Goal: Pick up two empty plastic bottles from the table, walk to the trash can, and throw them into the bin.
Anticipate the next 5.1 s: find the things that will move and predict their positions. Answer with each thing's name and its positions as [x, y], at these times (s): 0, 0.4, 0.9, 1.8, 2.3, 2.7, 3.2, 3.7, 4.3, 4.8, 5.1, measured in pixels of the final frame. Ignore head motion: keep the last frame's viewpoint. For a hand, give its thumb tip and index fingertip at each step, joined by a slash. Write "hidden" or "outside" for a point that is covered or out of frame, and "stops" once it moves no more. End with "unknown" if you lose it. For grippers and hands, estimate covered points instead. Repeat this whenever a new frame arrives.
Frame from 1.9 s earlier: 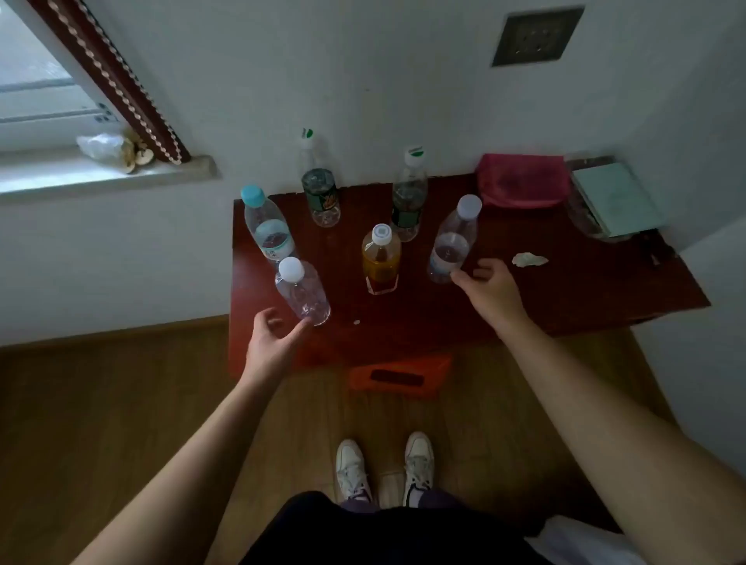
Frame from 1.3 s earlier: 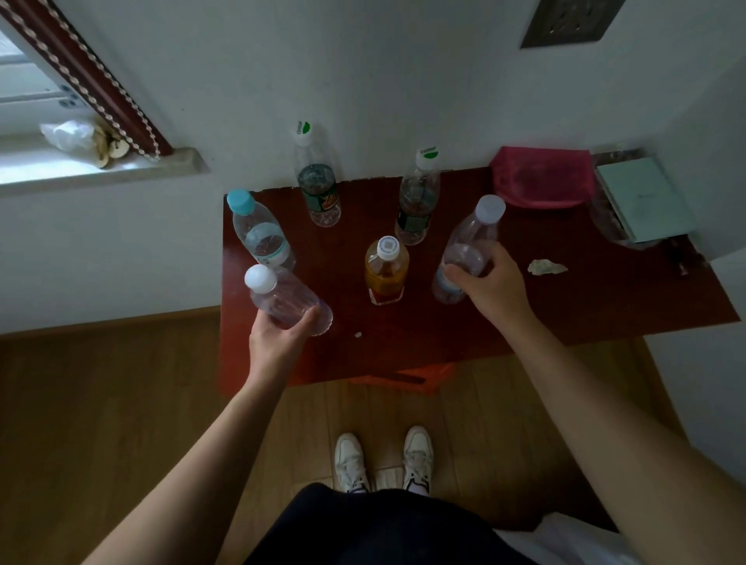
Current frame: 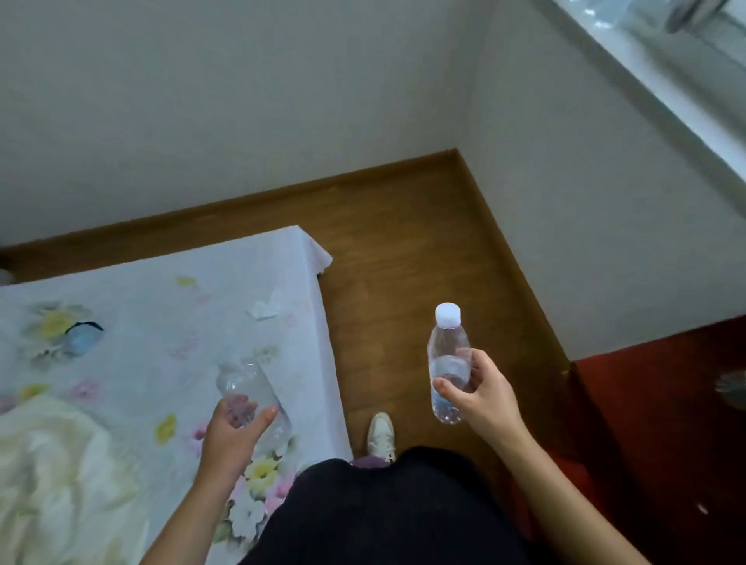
clear unlabeled bottle with white cap: [253, 402] [305, 298] [321, 202] [252, 88] [190, 94] [146, 141] [4, 150] outside outside outside outside
white-capped bottle with pale blue label: [449, 366] [478, 301] [454, 169] [348, 55] [232, 25] [135, 56] [62, 68] outside outside outside outside
left hand: [275, 408]/[251, 399] [324, 307]/[304, 299] [336, 206]/[316, 207] [268, 90]/[256, 96] [204, 87]/[191, 107] [155, 127]/[158, 156] [19, 139]/[15, 162] outside outside outside outside
right hand: [431, 382]/[449, 357] [463, 310]/[481, 296] [444, 177]/[454, 171] [342, 63]/[352, 64] [230, 27]/[235, 38] [142, 61]/[135, 64] [64, 74]/[73, 79] outside outside outside outside

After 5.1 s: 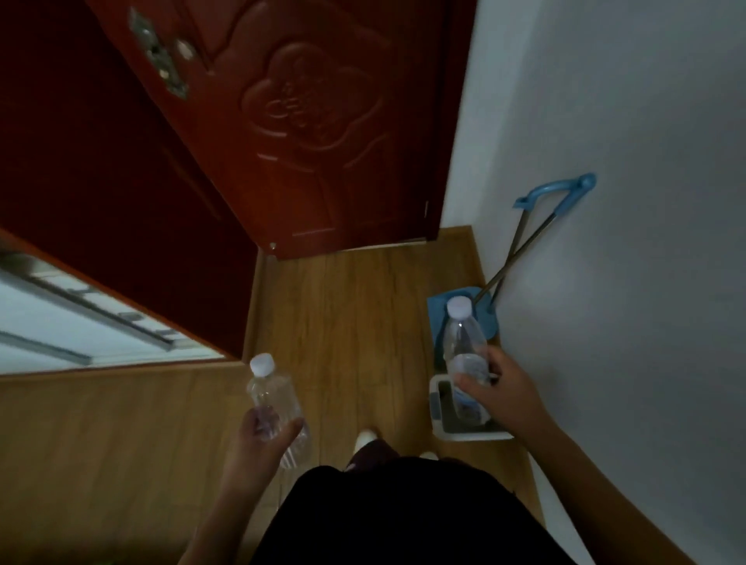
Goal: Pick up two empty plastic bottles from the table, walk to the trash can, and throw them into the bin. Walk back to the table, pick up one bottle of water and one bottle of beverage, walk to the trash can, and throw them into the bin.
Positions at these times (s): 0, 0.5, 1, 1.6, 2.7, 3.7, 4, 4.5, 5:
clear unlabeled bottle with white cap: [277, 410] [387, 251] [448, 285] [455, 355] [462, 383] hidden hidden hidden hidden
white-capped bottle with pale blue label: [466, 361] [493, 346] [474, 409] [465, 411] [468, 417] hidden hidden hidden hidden
left hand: [302, 423]/[282, 416] [390, 274]/[389, 260] [436, 304]/[451, 282] [445, 366]/[460, 352] [453, 392]/[466, 380] [427, 347]/[422, 349] [442, 363]/[432, 367] [473, 460]/[459, 458] [576, 563]/[558, 554]
right hand: [457, 378]/[467, 361] [475, 345]/[497, 351] [452, 394]/[479, 417] [451, 399]/[462, 413] [456, 407]/[472, 421] [415, 465]/[414, 470] [367, 521]/[366, 521] outside outside

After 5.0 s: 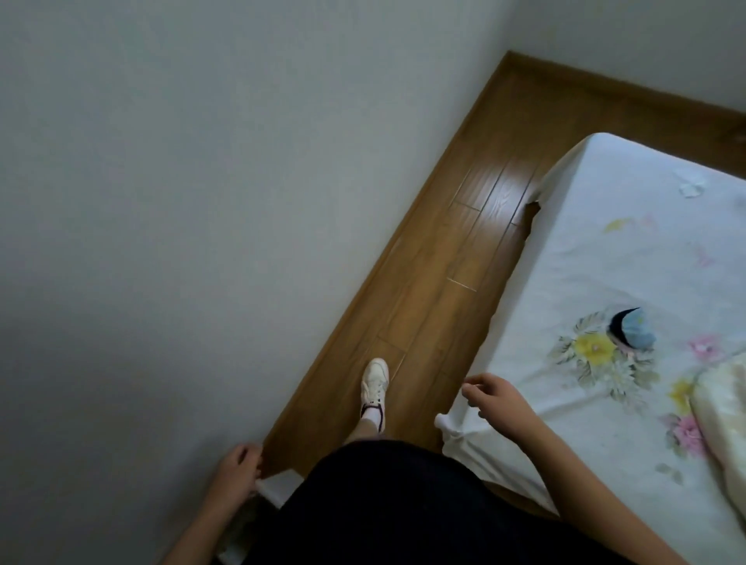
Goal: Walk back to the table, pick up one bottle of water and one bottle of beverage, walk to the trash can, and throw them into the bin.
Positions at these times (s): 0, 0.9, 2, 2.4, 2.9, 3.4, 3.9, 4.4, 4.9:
left hand: [257, 450]/[265, 461] [408, 167]/[408, 180] [543, 3]/[541, 13] outside outside outside outside outside outside
right hand: [463, 385]/[461, 384] [559, 226]/[557, 230] [637, 82]/[633, 87] outside/[676, 6] outside/[730, 6] outside outside outside outside

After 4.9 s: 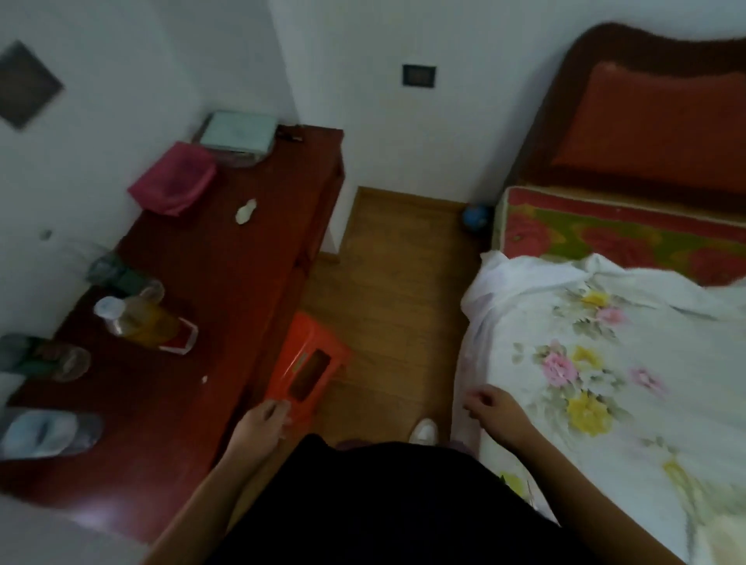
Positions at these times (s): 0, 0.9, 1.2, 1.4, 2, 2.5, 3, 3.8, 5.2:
water bottle with turquoise cap: [41, 433] [41, 433] [41, 433] [41, 433] [40, 452] outside outside outside hidden
amber beverage bottle with white cap: [148, 325] [148, 325] [145, 325] [149, 324] [182, 310] [211, 423] outside outside hidden
left hand: [286, 406]/[293, 420] [59, 422]/[75, 425] [28, 450]/[2, 485] [44, 430]/outside [69, 426]/[48, 455] outside outside outside unknown
right hand: [465, 401]/[465, 409] [172, 318]/[181, 302] [132, 340]/[134, 311] [135, 348]/[128, 313] [171, 330]/[158, 302] [220, 441]/[194, 431] outside outside unknown

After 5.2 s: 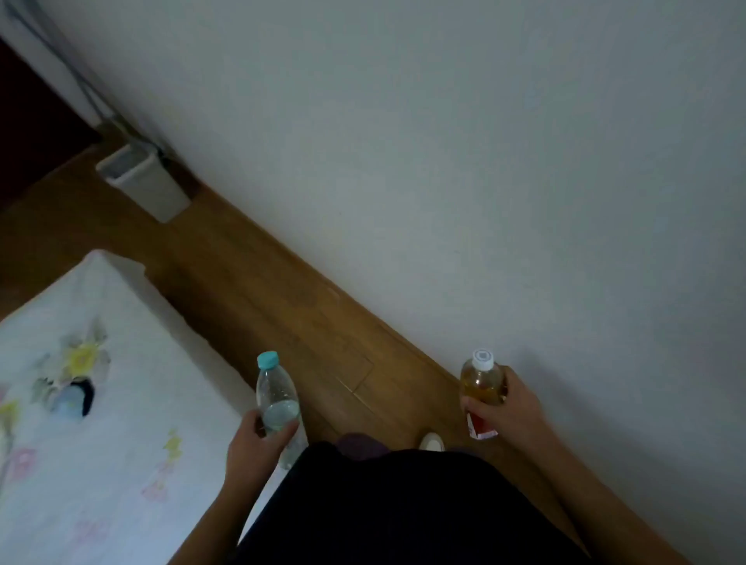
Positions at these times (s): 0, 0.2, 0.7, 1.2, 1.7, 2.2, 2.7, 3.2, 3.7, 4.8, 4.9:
water bottle with turquoise cap: [280, 407] [229, 422] [153, 341] [89, 266] [29, 250] outside outside outside [2, 73] [116, 155] [120, 157]
amber beverage bottle with white cap: [481, 394] [410, 325] [316, 244] [230, 178] [109, 134] [98, 117] [52, 88] [25, 60] [40, 84] [117, 152] [119, 153]
left hand: [296, 420]/[278, 417] [250, 426]/[231, 433] [169, 334]/[154, 349] [101, 247]/[89, 272] [35, 226]/[33, 250] outside outside outside outside [101, 147]/[110, 143] [105, 151]/[112, 146]
right hand: [460, 401]/[480, 373] [390, 335]/[402, 308] [297, 251]/[307, 234] [212, 181]/[219, 170] [85, 132]/[95, 126] [76, 116]/[87, 108] [26, 83]/[42, 80] [6, 54]/[14, 46] [17, 71]/[40, 75] [102, 143]/[118, 145] [103, 143]/[120, 147]

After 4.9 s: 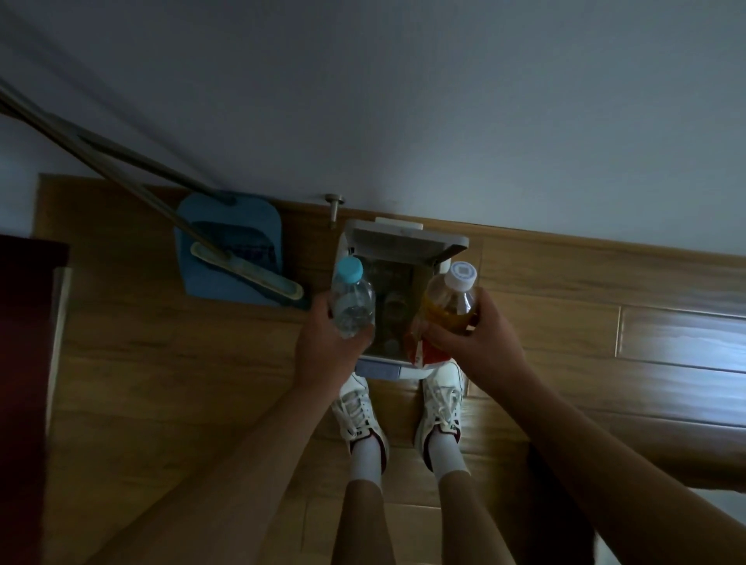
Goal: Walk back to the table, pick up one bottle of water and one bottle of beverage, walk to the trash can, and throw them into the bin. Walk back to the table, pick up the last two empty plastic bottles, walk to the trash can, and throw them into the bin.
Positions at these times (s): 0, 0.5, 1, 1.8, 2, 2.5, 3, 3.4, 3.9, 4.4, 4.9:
water bottle with turquoise cap: [353, 303] [379, 297] [379, 297] [379, 297] [379, 297] [375, 295] [377, 289] [402, 280] [402, 280] hidden hidden
amber beverage bottle with white cap: [443, 313] [428, 303] [364, 319] [359, 329] [359, 329] [359, 329] [359, 329] [359, 329] [359, 329] hidden hidden
left hand: [374, 329]/[346, 296] [316, 351]/[311, 351] [284, 364]/[282, 365] [289, 412]/[288, 409] [295, 406]/[298, 409] [282, 366]/[280, 364] [290, 362]/[291, 362] [285, 387]/[284, 387] outside/[622, 515] outside outside
right hand: [423, 328]/[445, 296] [409, 316]/[430, 283] [361, 324]/[377, 314] [466, 393]/[468, 382] [444, 378]/[446, 362] [378, 303]/[385, 281] [370, 296]/[389, 268] [434, 382]/[444, 359] outside outside outside

